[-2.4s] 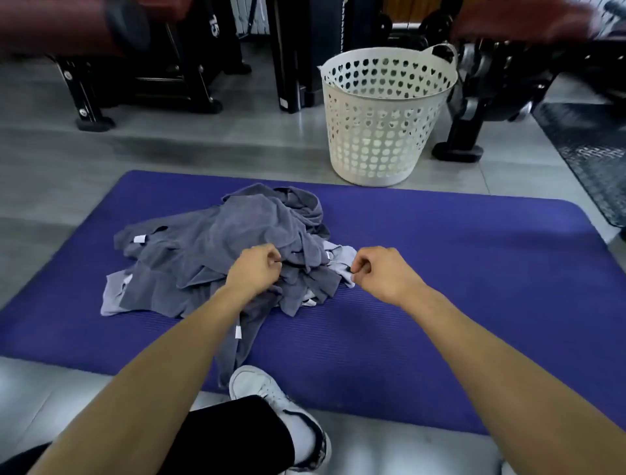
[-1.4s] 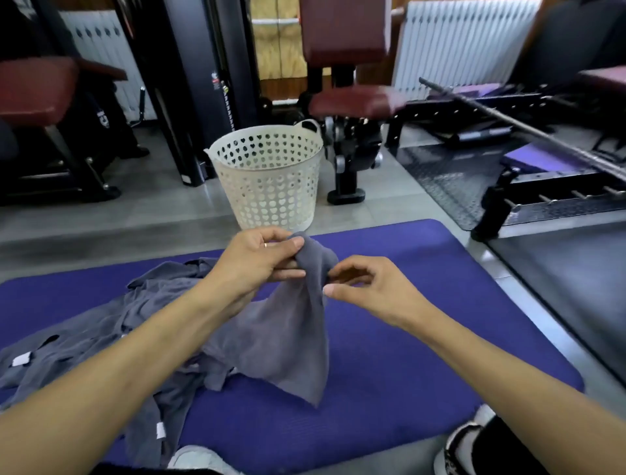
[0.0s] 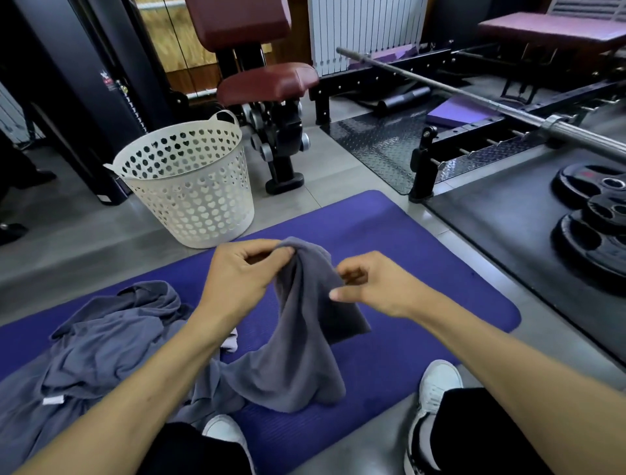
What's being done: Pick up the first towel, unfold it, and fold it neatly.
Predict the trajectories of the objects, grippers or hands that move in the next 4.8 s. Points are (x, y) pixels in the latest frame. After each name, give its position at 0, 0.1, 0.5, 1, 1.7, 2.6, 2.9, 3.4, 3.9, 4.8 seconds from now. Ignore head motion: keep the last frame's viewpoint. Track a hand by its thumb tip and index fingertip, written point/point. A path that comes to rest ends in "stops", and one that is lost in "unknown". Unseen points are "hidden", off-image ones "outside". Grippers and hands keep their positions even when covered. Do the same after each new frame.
dark gray towel with white logo: (301, 338) (300, 334) (314, 340) (298, 332) (294, 343) (269, 335) (293, 340) (296, 341) (324, 312) (284, 80)
left hand: (287, 249)/(299, 245) (278, 256)/(285, 263) (331, 303)/(314, 298) (282, 262)/(280, 279) (282, 273)/(280, 293) (219, 252)/(226, 265) (245, 289)/(252, 280) (240, 268)/(226, 282) (175, 43)/(156, 17) outside
right hand: (331, 295)/(333, 292) (335, 285)/(335, 286) (317, 282)/(318, 282) (346, 294)/(342, 301) (295, 278)/(292, 286) (315, 275)/(313, 281) (346, 252)/(345, 262) (393, 237)/(383, 238) outside outside

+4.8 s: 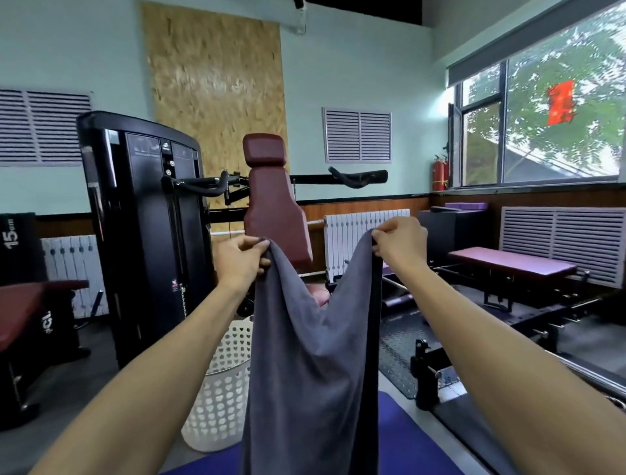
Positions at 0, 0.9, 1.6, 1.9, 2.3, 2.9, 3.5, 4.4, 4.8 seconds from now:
dark gray towel with white logo: (313, 372) (302, 342) outside outside outside outside outside outside outside
left hand: (264, 242)/(264, 243) (244, 248)/(241, 248) outside outside outside outside outside outside outside
right hand: (378, 230)/(373, 232) (360, 236)/(358, 238) outside outside outside outside outside outside outside

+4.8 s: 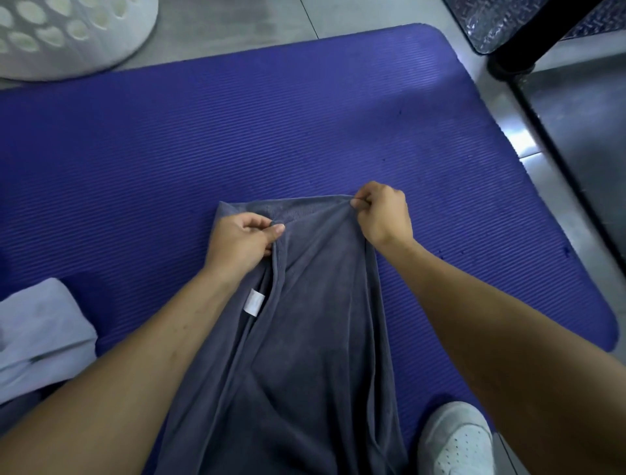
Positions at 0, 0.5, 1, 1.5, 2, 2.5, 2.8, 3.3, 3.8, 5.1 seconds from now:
dark gray towel with white logo: (298, 338) (298, 339) (309, 408) hidden hidden hidden hidden outside outside (285, 390)
left hand: (282, 225)/(275, 226) (279, 227)/(273, 227) (245, 232)/(236, 241) unknown
right hand: (360, 197)/(356, 202) (355, 199)/(365, 209) (393, 202)/(412, 226) unknown

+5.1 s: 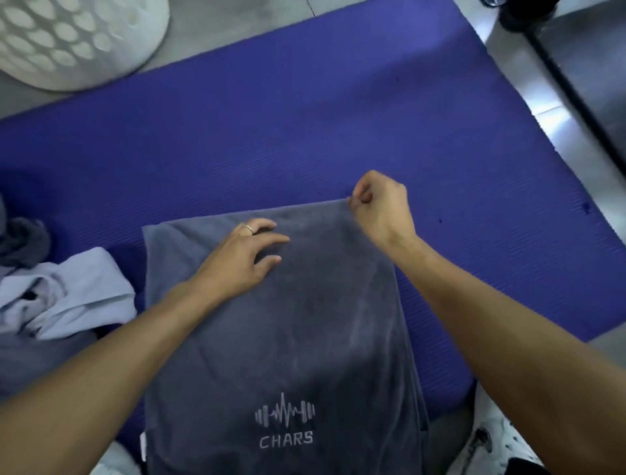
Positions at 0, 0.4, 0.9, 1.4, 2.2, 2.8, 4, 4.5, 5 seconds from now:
dark gray towel with white logo: (284, 338) (280, 328) (268, 340) (260, 461) (293, 380) (281, 469) (253, 404) (237, 395) outside
left hand: (279, 258)/(286, 239) (160, 224)/(151, 219) (145, 218)/(143, 218) (296, 401)/(290, 394) outside outside outside outside outside
right hand: (357, 198)/(357, 198) (232, 227)/(228, 230) (235, 241)/(230, 240) outside outside outside outside outside outside

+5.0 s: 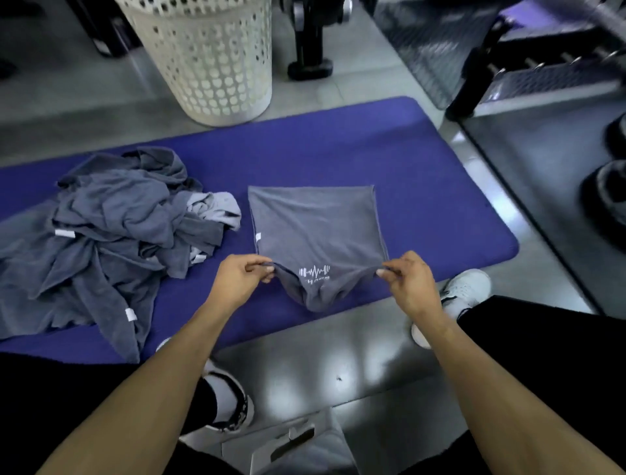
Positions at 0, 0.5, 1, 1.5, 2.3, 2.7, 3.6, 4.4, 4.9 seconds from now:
dark gray towel with white logo: (316, 245) (348, 298) (340, 118) (321, 252) (315, 259) (323, 257) (336, 261) (327, 252) (382, 159)
left hand: (268, 272)/(274, 267) (270, 174)/(278, 178) (253, 5)/(257, 10) (251, 223)/(252, 231) (353, 269)/(357, 261) (352, 240)/(354, 244) (374, 225)/(370, 226) (359, 209)/(356, 209) (328, 111)/(325, 114)
right hand: (380, 270)/(382, 273) (436, 183)/(431, 195) (460, 38)/(452, 52) (407, 241)/(408, 250) (371, 264)/(370, 257) (375, 282)/(383, 282) (388, 286)/(384, 291) (394, 275)/(396, 277) (440, 138)/(443, 145)

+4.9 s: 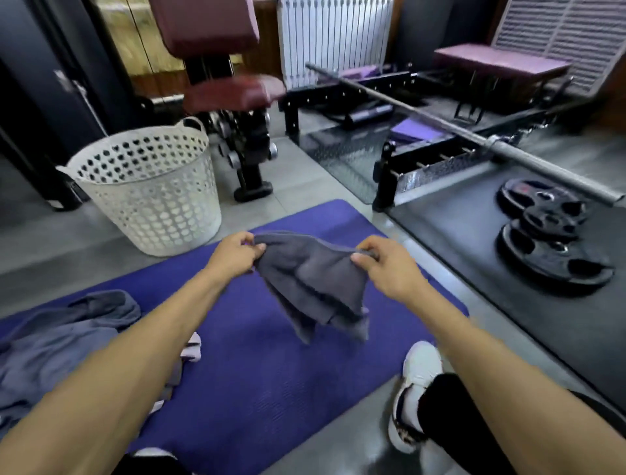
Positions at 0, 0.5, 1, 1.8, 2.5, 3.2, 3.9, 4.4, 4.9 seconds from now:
dark gray towel with white logo: (315, 279) (316, 329) (312, 342) (300, 314) (301, 377) (299, 368) (299, 368) (299, 365) (317, 365)
left hand: (263, 245)/(260, 249) (262, 259)/(262, 261) (261, 296)/(258, 299) (258, 330)/(259, 328) (264, 361)/(263, 363) (291, 357)/(285, 341) (288, 401)/(288, 388) (277, 392)/(282, 391) (282, 345)/(281, 344)
right hand: (356, 254)/(359, 259) (369, 252)/(371, 256) (357, 275)/(361, 284) (354, 313)/(357, 314) (339, 346)/(345, 348) (307, 353)/(308, 335) (325, 390)/(324, 376) (333, 414)/(331, 389) (336, 322)/(337, 320)

